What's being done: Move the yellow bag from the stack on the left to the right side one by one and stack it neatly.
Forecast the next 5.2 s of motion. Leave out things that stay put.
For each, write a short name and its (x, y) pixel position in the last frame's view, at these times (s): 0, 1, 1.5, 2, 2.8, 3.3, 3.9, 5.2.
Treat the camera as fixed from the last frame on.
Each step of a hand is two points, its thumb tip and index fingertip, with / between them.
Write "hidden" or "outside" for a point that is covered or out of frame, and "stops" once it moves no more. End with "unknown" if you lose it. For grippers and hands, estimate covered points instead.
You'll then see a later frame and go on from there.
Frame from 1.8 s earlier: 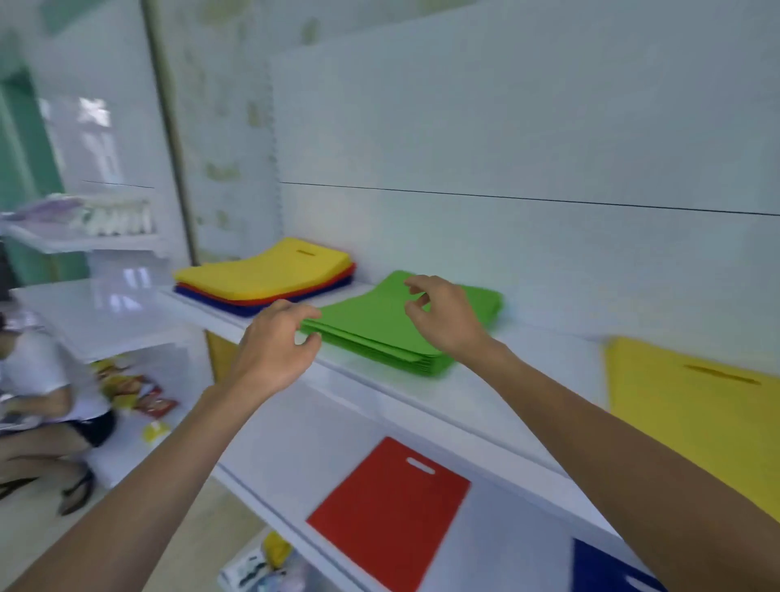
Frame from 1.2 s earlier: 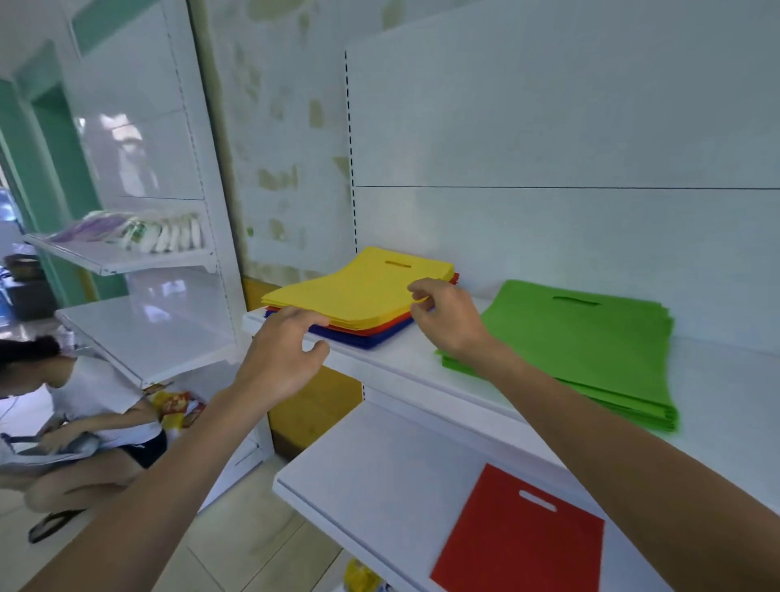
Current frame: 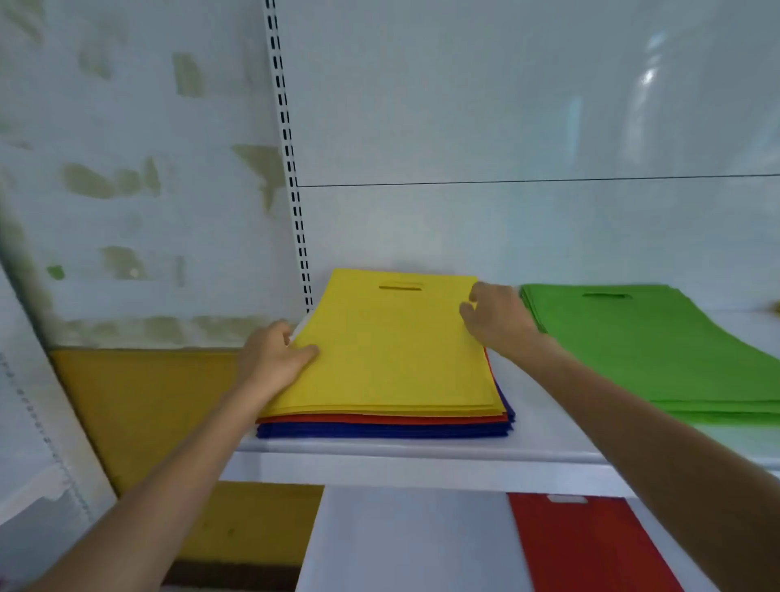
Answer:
yellow bag: (392, 339) (386, 323) outside outside outside outside outside outside
left hand: (318, 346)/(301, 338) (288, 313)/(295, 308) (615, 314)/(640, 303) outside outside outside outside (434, 413)/(431, 382)
right hand: (466, 303)/(474, 302) (476, 296)/(480, 275) outside unknown

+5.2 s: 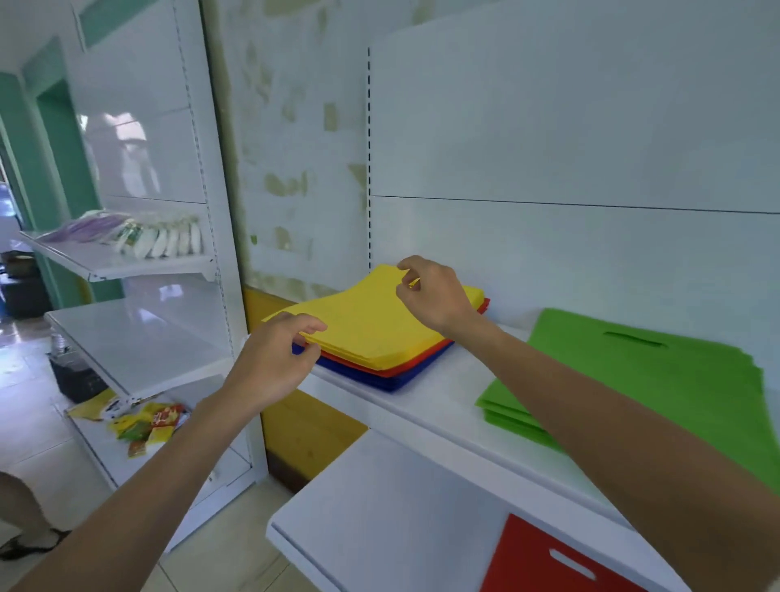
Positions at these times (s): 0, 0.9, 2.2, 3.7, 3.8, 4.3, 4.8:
yellow bag: (372, 315) (409, 330) (483, 335) outside outside outside outside
left hand: (315, 340)/(328, 324) (330, 301)/(327, 307) (384, 275)/(398, 266) outside outside outside outside
right hand: (400, 283)/(398, 263) (442, 317)/(461, 314) (525, 311)/(538, 285) unknown

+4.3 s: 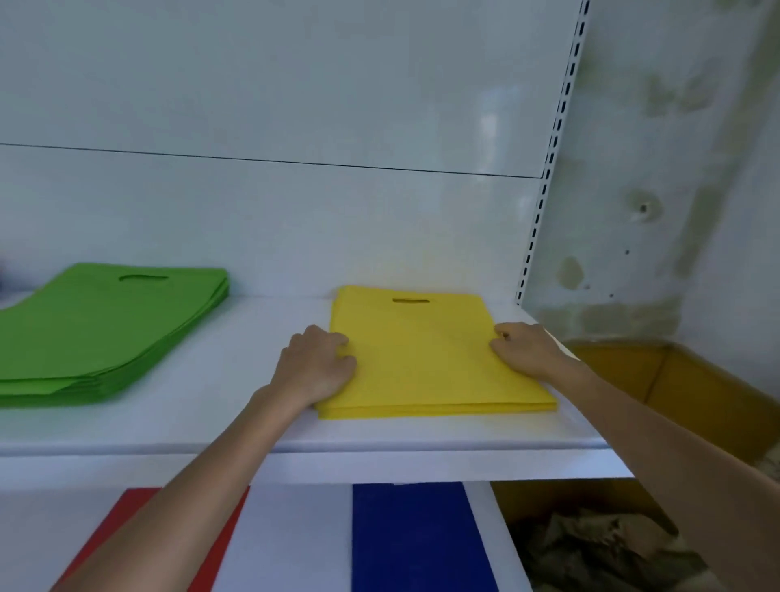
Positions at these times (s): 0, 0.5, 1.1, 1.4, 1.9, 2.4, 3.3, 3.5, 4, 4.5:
yellow bag: (422, 347) (417, 321) stops
yellow bag: outside outside outside outside outside outside outside outside (57, 414) outside
left hand: (350, 354)/(344, 333) (302, 334)/(298, 316) outside outside outside outside outside outside outside (262, 525)/(313, 490)
right hand: (496, 341)/(494, 347) (427, 297)/(429, 283) outside outside outside outside outside outside (12, 429)/(82, 369) outside

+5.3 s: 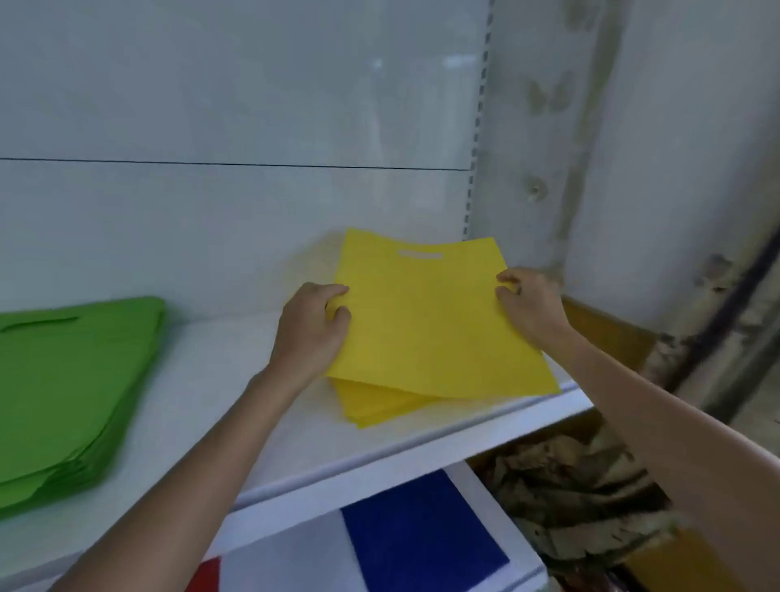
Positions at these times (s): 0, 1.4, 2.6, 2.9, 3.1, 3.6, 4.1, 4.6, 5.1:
yellow bag: (427, 321) (377, 313) stops
left hand: (342, 304)/(346, 281) (63, 436)/(36, 399) unknown
right hand: (502, 287)/(498, 276) (246, 321)/(227, 290) outside outside outside outside outside outside outside

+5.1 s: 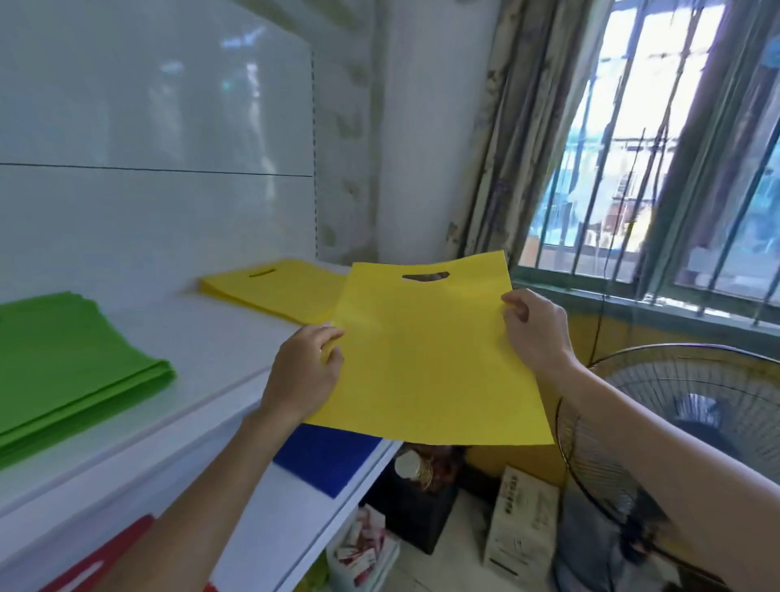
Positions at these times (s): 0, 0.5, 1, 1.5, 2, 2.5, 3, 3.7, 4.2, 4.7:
yellow bag: (424, 356) (408, 295) (315, 289) (269, 311) (246, 301) stops
left hand: (337, 342)/(342, 326) (351, 280)/(351, 267) (291, 276)/(278, 266) (275, 301)/(254, 297) (273, 289)/(244, 279) outside unknown
right hand: (515, 311)/(503, 296) (467, 258)/(461, 248) (360, 245)/(353, 237) (329, 272)/(324, 272) (301, 255)/(296, 250) outside unknown

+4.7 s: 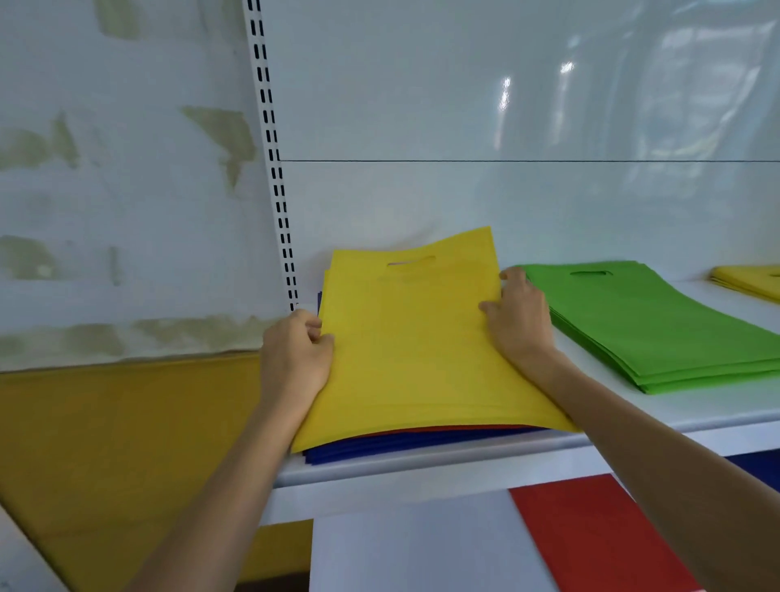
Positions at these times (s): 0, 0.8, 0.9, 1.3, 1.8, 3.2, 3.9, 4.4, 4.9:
yellow bag: (412, 342) (668, 325) outside outside outside outside outside hidden hidden
left hand: (324, 329)/(319, 320) (552, 281)/(550, 253) (687, 298)/(675, 266) outside outside outside outside outside/(737, 497) (470, 401)/(451, 371)
right hand: (486, 299)/(506, 276) outside/(777, 253) outside outside outside outside outside (682, 351)/(637, 316) (493, 283)/(467, 260)

